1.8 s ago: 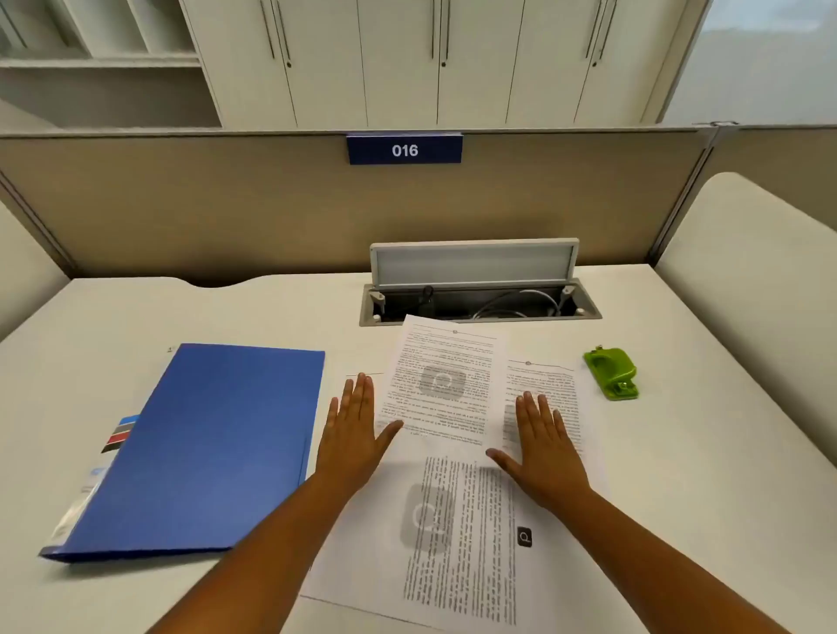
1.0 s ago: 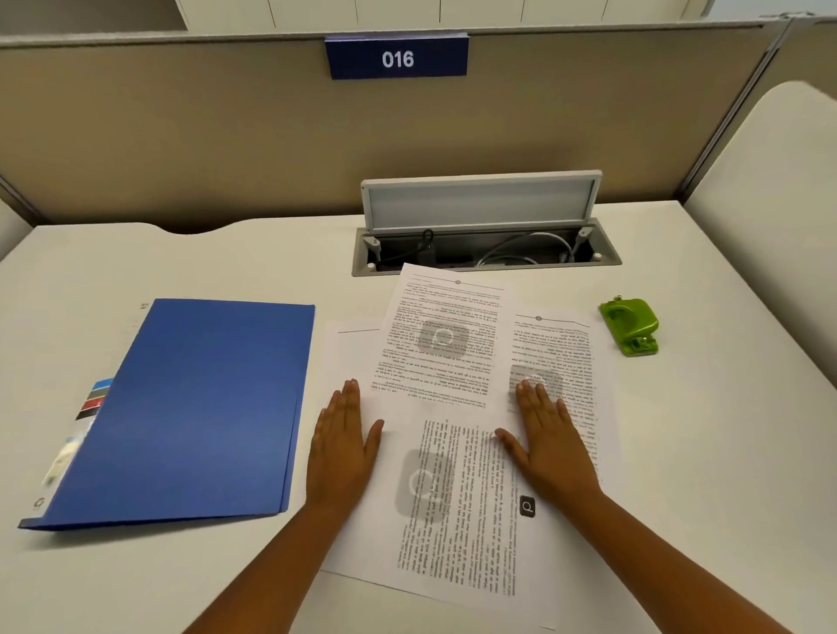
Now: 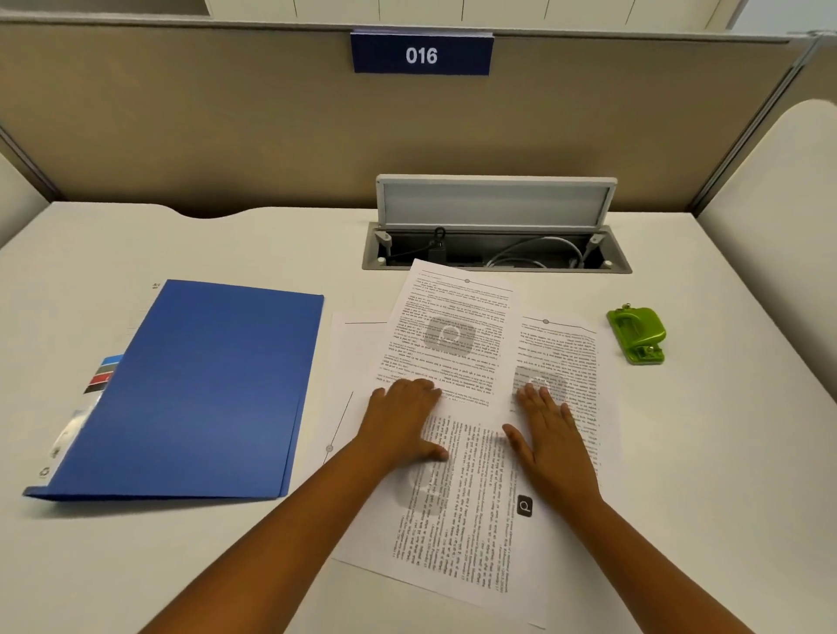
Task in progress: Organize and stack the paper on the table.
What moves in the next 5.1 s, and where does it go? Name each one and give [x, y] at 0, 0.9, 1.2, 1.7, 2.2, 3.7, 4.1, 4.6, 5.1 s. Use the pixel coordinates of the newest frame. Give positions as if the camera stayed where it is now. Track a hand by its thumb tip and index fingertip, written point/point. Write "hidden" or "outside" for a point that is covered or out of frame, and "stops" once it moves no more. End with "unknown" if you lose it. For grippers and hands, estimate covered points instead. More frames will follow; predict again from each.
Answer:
half-printed paper sheet: [432, 494] [429, 461] [434, 419] [455, 375] [472, 397] [448, 392] [444, 397] [440, 360] [452, 325]
fully printed paper sheet: [449, 336] [449, 336] [449, 336] [449, 336] [449, 336] [385, 477] [374, 377] [494, 470] hidden
left hand: [451, 453]/[439, 383] [425, 377]/[424, 382] [390, 341]/[398, 341] [349, 351]/[362, 346] [388, 394]/[339, 381] [356, 451]/[362, 454] [354, 420]/[349, 436] [363, 397]/[355, 377] [374, 340]/[361, 316]
right hand: [508, 427]/[520, 387] [533, 409]/[546, 373] [554, 387]/[561, 370] [504, 407]/[513, 391] [520, 420]/[532, 408] [501, 407]/[512, 390] [492, 410]/[512, 391] [506, 387]/[532, 374] [515, 346]/[531, 317]

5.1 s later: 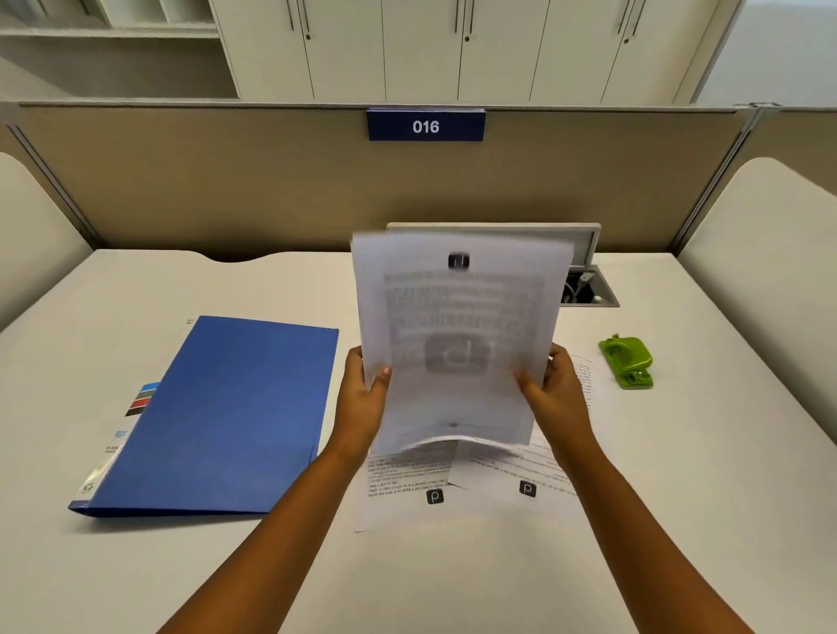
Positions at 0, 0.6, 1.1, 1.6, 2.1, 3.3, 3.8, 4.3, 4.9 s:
half-printed paper sheet: [458, 344] [460, 350] [448, 445] [443, 454] [444, 457] [424, 554] [444, 541] hidden hidden
fully printed paper sheet: [530, 464] [530, 464] [530, 464] [538, 411] [539, 384] [439, 435] [448, 406] [464, 341] [465, 350]
left hand: [390, 362]/[378, 342] [385, 376]/[390, 368] [373, 430]/[377, 429] [372, 444]/[378, 448] [373, 445]/[372, 446] [378, 438]/[377, 442] [386, 420]/[382, 409] [395, 370]/[386, 350] [396, 374]/[395, 362]
right hand: [513, 366]/[526, 342] [526, 387]/[529, 364] [539, 441]/[589, 413] [542, 452]/[599, 435] [570, 434]/[579, 398] [467, 492]/[494, 442] [519, 434]/[526, 403] [533, 374]/[532, 353] [540, 379]/[531, 364]

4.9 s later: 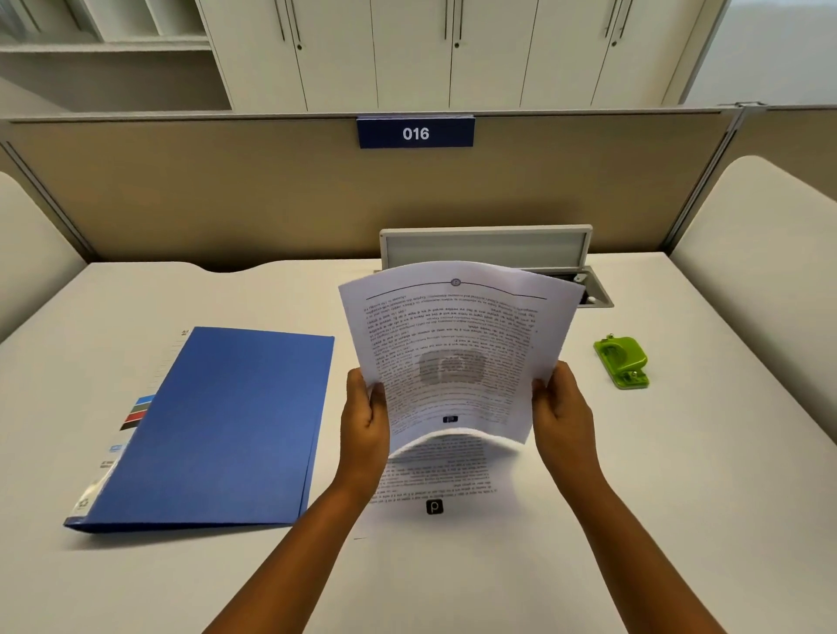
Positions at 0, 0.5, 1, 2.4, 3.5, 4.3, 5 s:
fully printed paper sheet: [455, 356] [459, 362] [454, 359] [431, 455] [441, 430] [459, 365] [459, 366]
fully printed paper sheet: [432, 480] [432, 480] [432, 480] [432, 480] [423, 300] hidden hidden
left hand: [390, 381]/[389, 369] [384, 390]/[385, 384] [393, 398]/[386, 383] [390, 439]/[348, 433] [377, 413]/[372, 426] [391, 373]/[396, 359] [394, 376]/[392, 365]
right hand: [534, 382]/[525, 367] [535, 385]/[525, 378] [526, 397]/[514, 393] [471, 449]/[505, 436] [492, 423]/[488, 422] [518, 387]/[531, 361] [539, 384]/[528, 374]

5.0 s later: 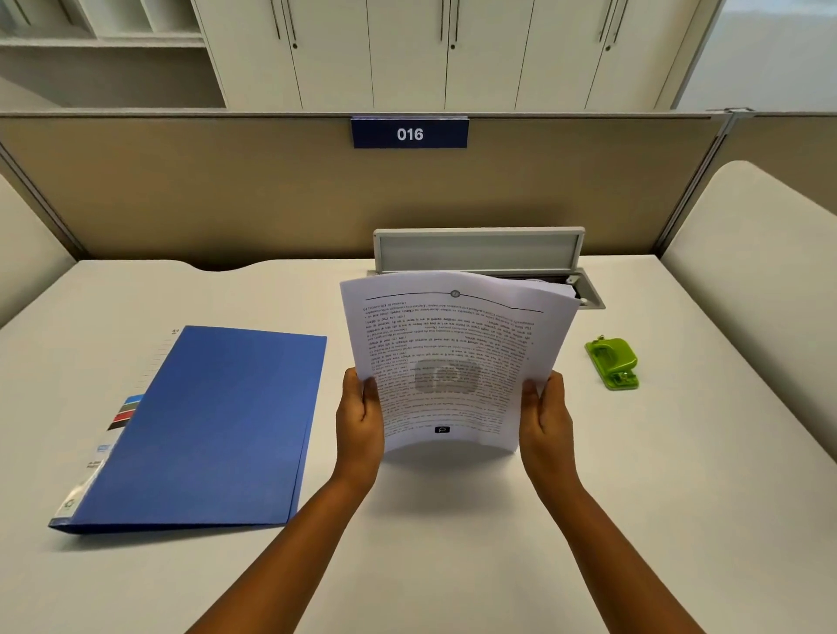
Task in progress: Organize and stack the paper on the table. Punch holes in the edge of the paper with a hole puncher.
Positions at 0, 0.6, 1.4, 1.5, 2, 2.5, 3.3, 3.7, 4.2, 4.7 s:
green hole puncher: [612, 362] [612, 362] [612, 362] [612, 362] [612, 362] [607, 355] [596, 346] [583, 349] [560, 419] [553, 433]
fully printed paper sheet: [450, 366] [450, 363] [446, 406] [447, 421] [450, 434] [450, 433] [452, 437] [451, 436] [448, 430] [452, 437]
left hand: [385, 376]/[384, 365] [383, 377]/[383, 366] [379, 424]/[386, 428] [380, 436]/[387, 439] [385, 447]/[394, 450] [383, 446]/[393, 446] stops
right hand: [529, 384]/[519, 374] [532, 387]/[519, 382] [528, 427]/[519, 426] [527, 434]/[518, 433] [530, 433]/[540, 425] [579, 371]/[604, 365] [602, 349]/[614, 344] [590, 351]/[591, 352] [565, 410]/[575, 422] [554, 425]/[565, 412]

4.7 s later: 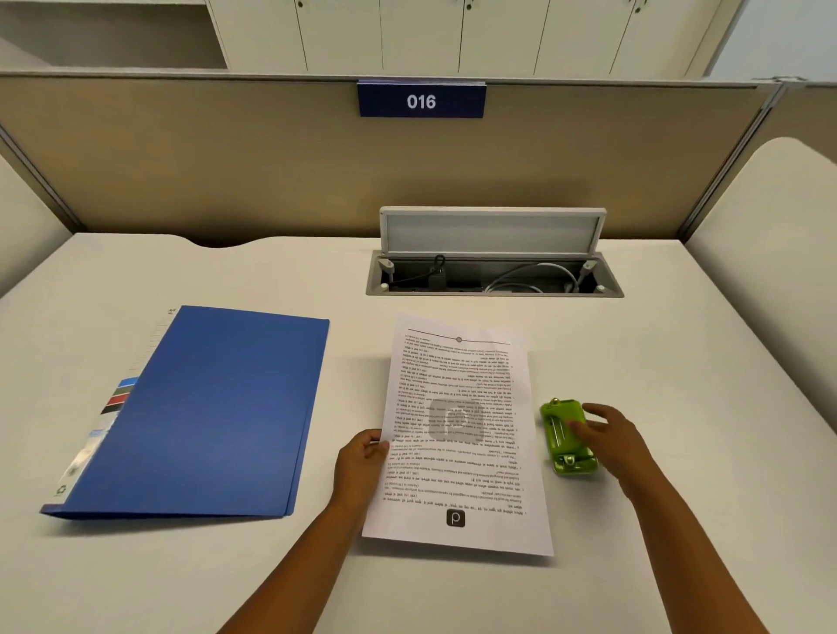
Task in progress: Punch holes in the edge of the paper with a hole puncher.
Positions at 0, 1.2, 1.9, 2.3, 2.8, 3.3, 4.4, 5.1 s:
green hole puncher: [568, 434] [557, 440] [554, 434] [552, 430] stops
fully printed paper sheet: [458, 431] [466, 433] [475, 442] stops
left hand: [385, 439]/[392, 434] [393, 442]/[399, 434] [402, 447]/[406, 441] [398, 447]/[401, 438] [402, 441]/[389, 412] [409, 438]/[389, 405] [398, 438]/[391, 413] [401, 436]/[396, 418]
right hand: [567, 422]/[578, 408] [558, 425]/[563, 417] [555, 419]/[561, 415] [555, 414]/[561, 414] [557, 413]/[560, 394] stops

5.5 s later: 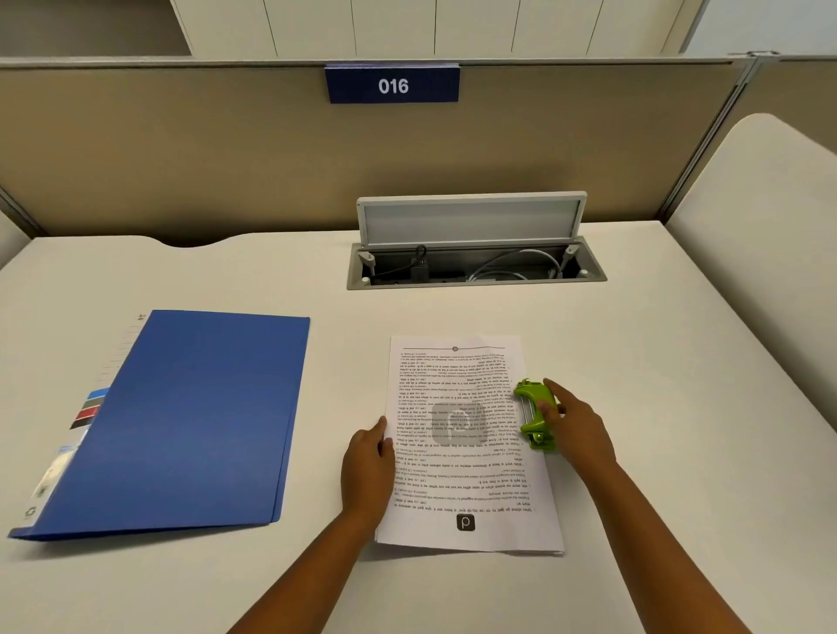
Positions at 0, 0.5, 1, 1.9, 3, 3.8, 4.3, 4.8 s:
green hole puncher: [536, 414] [538, 415] [537, 419] [537, 420] [537, 417] [531, 407] [561, 391] [596, 357]
left hand: [389, 435]/[381, 410] [385, 432]/[382, 412] [389, 435]/[378, 407] [382, 425]/[387, 433] stops
right hand: [541, 400]/[546, 378] [546, 350]/[549, 350] [542, 351]/[549, 341] [546, 352]/[546, 354] [543, 358]/[546, 361] [517, 425]/[522, 386] [555, 410]/[569, 380] [591, 375]/[609, 350]

